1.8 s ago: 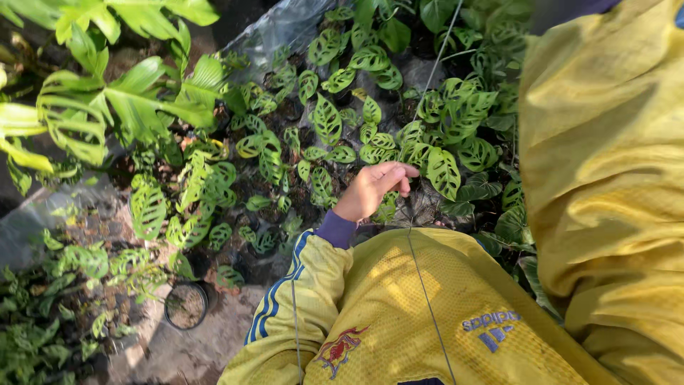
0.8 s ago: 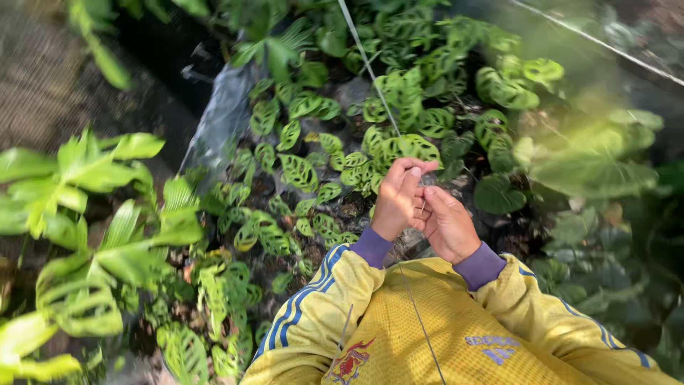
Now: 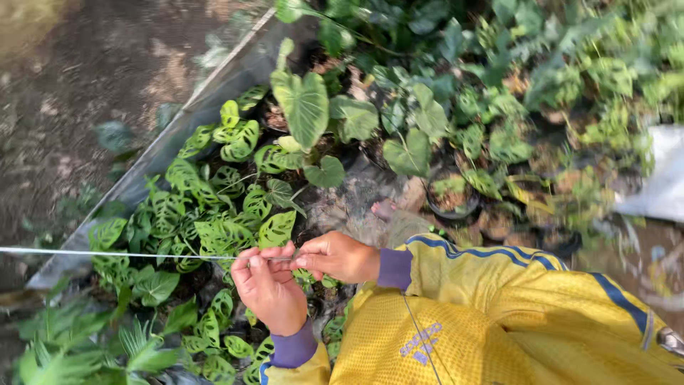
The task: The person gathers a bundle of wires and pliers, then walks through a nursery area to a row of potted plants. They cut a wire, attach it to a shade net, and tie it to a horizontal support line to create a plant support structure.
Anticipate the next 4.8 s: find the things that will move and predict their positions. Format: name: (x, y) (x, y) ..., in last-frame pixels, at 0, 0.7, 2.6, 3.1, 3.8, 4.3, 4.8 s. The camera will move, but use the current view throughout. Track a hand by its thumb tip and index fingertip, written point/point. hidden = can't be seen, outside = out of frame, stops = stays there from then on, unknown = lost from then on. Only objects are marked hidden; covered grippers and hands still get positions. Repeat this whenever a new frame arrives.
thin metal wire: (219, 258) (305, 288) (334, 244) (288, 243) (235, 292) (222, 326) (209, 329)
left hand: (254, 259)/(255, 251) (337, 297)/(345, 289) (311, 242)/(328, 236) (292, 244)/(308, 238) (259, 319)/(242, 307) (244, 340)/(228, 327) (221, 341)/(208, 331)
right hand: (294, 261)/(305, 275) (354, 307)/(347, 298) unknown

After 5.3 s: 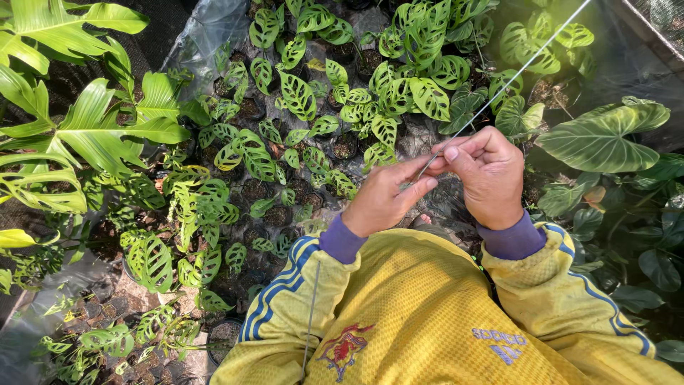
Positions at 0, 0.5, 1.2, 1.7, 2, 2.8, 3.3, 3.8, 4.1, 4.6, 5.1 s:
thin metal wire: (457, 135) (473, 136) (464, 164) (460, 171) (464, 174) (478, 182) (525, 140) (562, 121) (537, 119) (546, 125) (528, 140)
left hand: (436, 187)/(438, 154) (446, 160)/(449, 147) (449, 187)/(445, 170) (448, 195)/(438, 189) (453, 198)/(440, 192) (456, 207)/(448, 196) (458, 202)/(461, 191) (435, 187)/(438, 169) (436, 170)/(434, 159) (423, 187)/(421, 183) (434, 182)/(432, 188)
right hand: (452, 152)/(459, 154) (475, 140)/(482, 142) (473, 178)/(472, 168) (472, 187)/(465, 173) (472, 190)/(467, 178) (476, 210)/(468, 194) (483, 202)/(480, 197) (492, 202)/(489, 192) (475, 196)/(470, 184) (467, 204)/(472, 190) (484, 185)/(482, 170)

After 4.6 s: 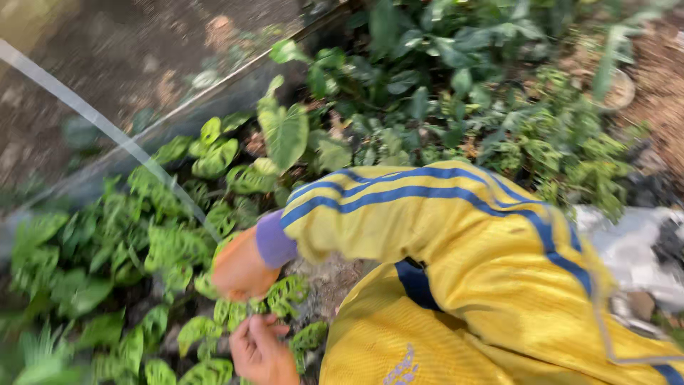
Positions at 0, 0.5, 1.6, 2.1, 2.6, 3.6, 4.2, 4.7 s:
thin metal wire: (208, 227) (211, 248) (221, 267) (236, 294) (224, 293) (244, 276) (238, 286) (232, 289)
left hand: (254, 320)/(253, 317) (242, 319)/(250, 318) (256, 313)/(261, 312) (257, 321)/(254, 313) (242, 321)/(236, 316) (259, 309)/(258, 301) (248, 321)/(268, 320) (246, 325)/(264, 328)
right hand: (259, 298)/(249, 292) (242, 287)/(228, 288) (238, 311)/(229, 311) (245, 304)/(231, 309) (221, 295)/(235, 290) (264, 302)/(250, 305) (263, 310)/(249, 314) (254, 314)/(245, 312)

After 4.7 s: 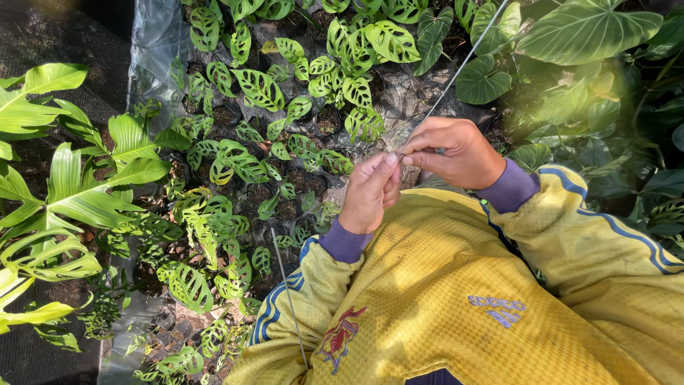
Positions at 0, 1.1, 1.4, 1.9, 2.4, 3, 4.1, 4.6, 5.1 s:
thin metal wire: (425, 120) (441, 126) (438, 128) (447, 131) (407, 134) (417, 134) (433, 129) (435, 136) (415, 142)
left hand: (391, 157)/(394, 179) (413, 167)/(418, 171) (415, 166)/(415, 167) (404, 171)/(407, 188) (389, 157)/(403, 155) (408, 161)/(418, 155) (419, 152)/(417, 139) (412, 158)/(415, 145) (408, 164)/(413, 155)
right hand: (409, 163)/(406, 151) (418, 141)/(413, 154) (414, 157)/(411, 162) (423, 171)/(410, 166) (411, 177)/(417, 163) (402, 182)/(397, 160) (406, 164)/(410, 162) (410, 169)/(401, 169) (409, 173)/(403, 181)

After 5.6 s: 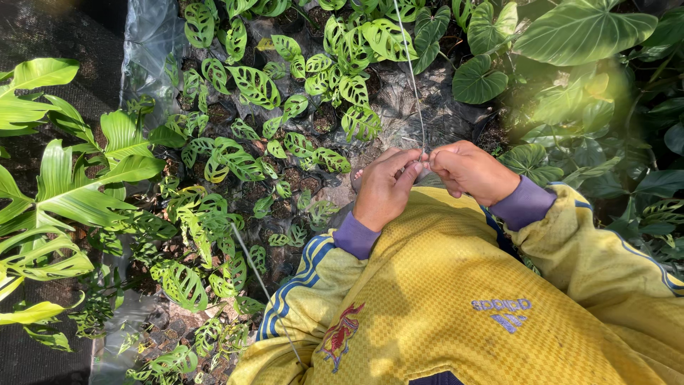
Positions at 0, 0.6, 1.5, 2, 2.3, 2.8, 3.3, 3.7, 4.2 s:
thin metal wire: (423, 141) (419, 132) (428, 132) (424, 140) (407, 140) (413, 145) (419, 134) (422, 128) (423, 128)
left hand: (417, 166)/(420, 156) (419, 179)/(428, 176) (420, 181)/(428, 186) (417, 190)/(422, 196) (397, 183)/(400, 184) (402, 180)/(405, 172) (400, 170)/(389, 177) (411, 173)/(402, 178) (411, 174)/(401, 180)
right hand: (434, 162)/(436, 177) (431, 198)/(411, 165) (415, 172)/(419, 166) (421, 181)/(413, 172) (402, 173)/(407, 171) (411, 169)/(415, 151) (400, 159)/(400, 142) (405, 160)/(398, 152) (412, 148)/(413, 162)

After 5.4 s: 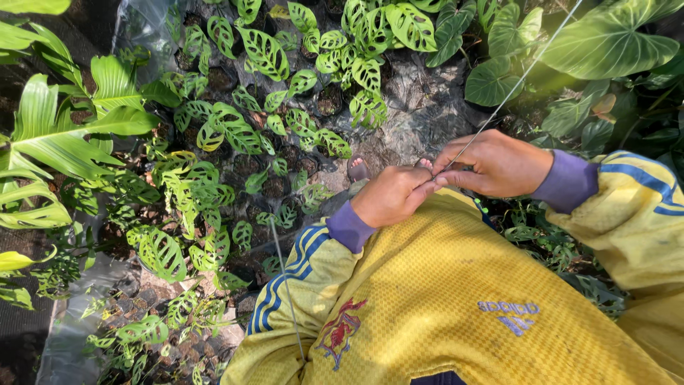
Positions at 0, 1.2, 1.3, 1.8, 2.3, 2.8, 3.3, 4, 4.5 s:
thin metal wire: (462, 152) (458, 93) (459, 94) (439, 120) (452, 131) (436, 143) (433, 144) (432, 159) (418, 153)
left hand: (437, 186)/(432, 184) (481, 120)/(491, 112) (482, 129)/(493, 114) (455, 157)/(470, 147) (462, 154)/(467, 151) (463, 177)/(465, 158) (465, 160)/(456, 153) (465, 185)/(466, 175) (457, 187)/(449, 177)
right hand: (443, 181)/(436, 171) (469, 142)/(473, 130) (477, 139)/(481, 126) (467, 164)/(469, 160) (471, 164)/(481, 155) (469, 182)/(477, 166) (461, 175)/(474, 169) (487, 187)/(473, 188) (455, 204)/(447, 209)

